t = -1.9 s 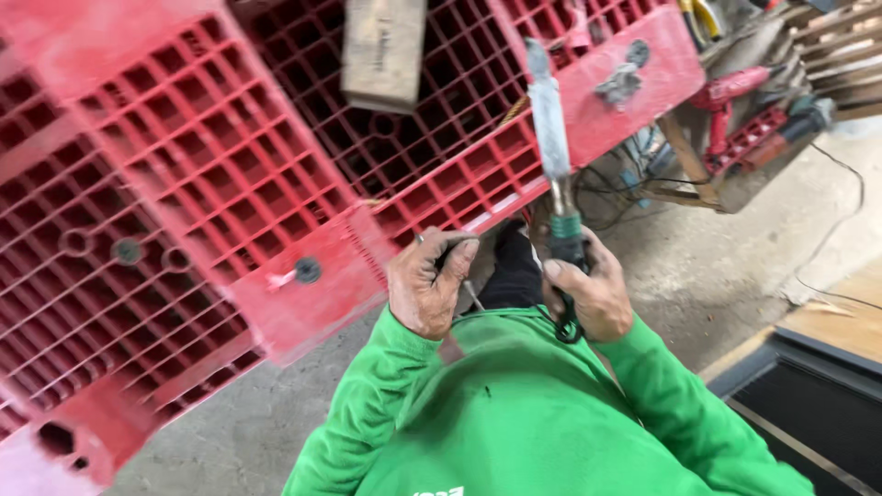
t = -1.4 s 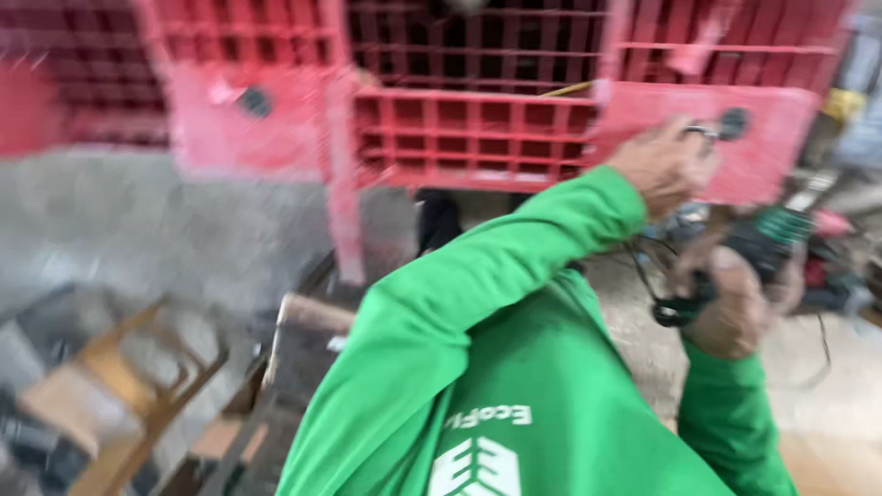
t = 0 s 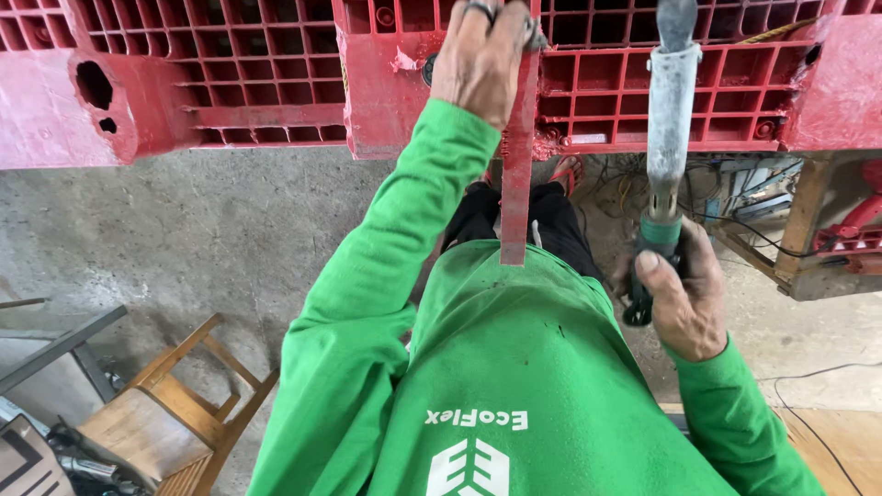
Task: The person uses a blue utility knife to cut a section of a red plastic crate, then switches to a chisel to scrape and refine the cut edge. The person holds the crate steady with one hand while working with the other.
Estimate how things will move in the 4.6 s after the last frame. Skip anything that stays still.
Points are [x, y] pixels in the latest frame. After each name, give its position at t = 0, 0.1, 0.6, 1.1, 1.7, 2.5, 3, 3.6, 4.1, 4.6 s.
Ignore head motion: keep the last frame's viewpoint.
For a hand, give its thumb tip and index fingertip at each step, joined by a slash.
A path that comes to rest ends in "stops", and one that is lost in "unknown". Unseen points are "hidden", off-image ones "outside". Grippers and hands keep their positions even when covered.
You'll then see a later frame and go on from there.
soldering iron with green handle: [664, 186] [664, 176] [651, 131] [660, 79] [662, 35] [646, 37] [645, 44] [653, 64] [637, 54] [627, 47]
small crumpled grey rag: [532, 34] [539, 35] [456, 80] [431, 104] [411, 50] [411, 50] [411, 50] [418, 91] [379, 101] [374, 112]
left hand: [513, 31]/[514, 10] [516, 30]/[525, 17] [452, 89]/[444, 53] [459, 116]/[398, 77] [481, 165]/[463, 131] [474, 88]/[439, 93] [501, 162]/[456, 148] [446, 98]/[410, 65] [386, 111]/[374, 88] [458, 142]/[439, 140]
right hand: [648, 259]/[656, 222] [661, 250]/[672, 208] [697, 187]/[695, 120] [724, 112]/[693, 58] [732, 76]/[715, 18] [730, 80]/[701, 6] [736, 74]/outside [732, 109]/[700, 26] [713, 106]/[688, 26] [704, 94]/[677, 12]

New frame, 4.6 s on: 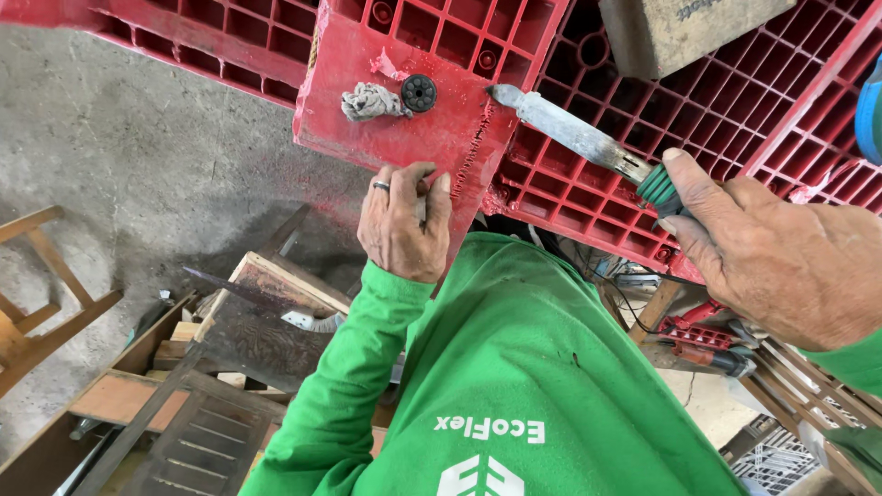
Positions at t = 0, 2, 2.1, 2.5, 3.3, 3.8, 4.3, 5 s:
right hand: [672, 236]/[679, 160] [682, 250]/[686, 174] [677, 247]/[680, 171] [675, 253]/[675, 176] [677, 253]/[672, 177] [673, 253]/[675, 176] stops

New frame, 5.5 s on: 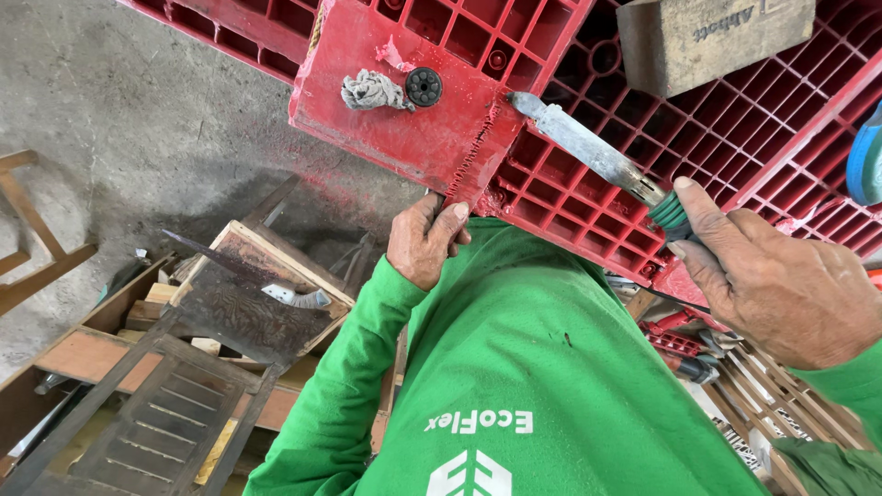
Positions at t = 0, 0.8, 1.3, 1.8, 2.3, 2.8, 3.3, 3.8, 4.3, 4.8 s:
soldering iron with green handle: [644, 189] [621, 204] [629, 196] [603, 207] [597, 209] [591, 202] [575, 208] [574, 217] [582, 211] [576, 216]
right hand: [679, 266]/[682, 185] [664, 276]/[670, 202] [660, 270]/[669, 195] [627, 279]/[634, 205] [624, 288]/[638, 212] [616, 283]/[631, 207] [598, 283]/[614, 210] [598, 297]/[615, 225] [602, 289]/[620, 214] [597, 289]/[616, 215]

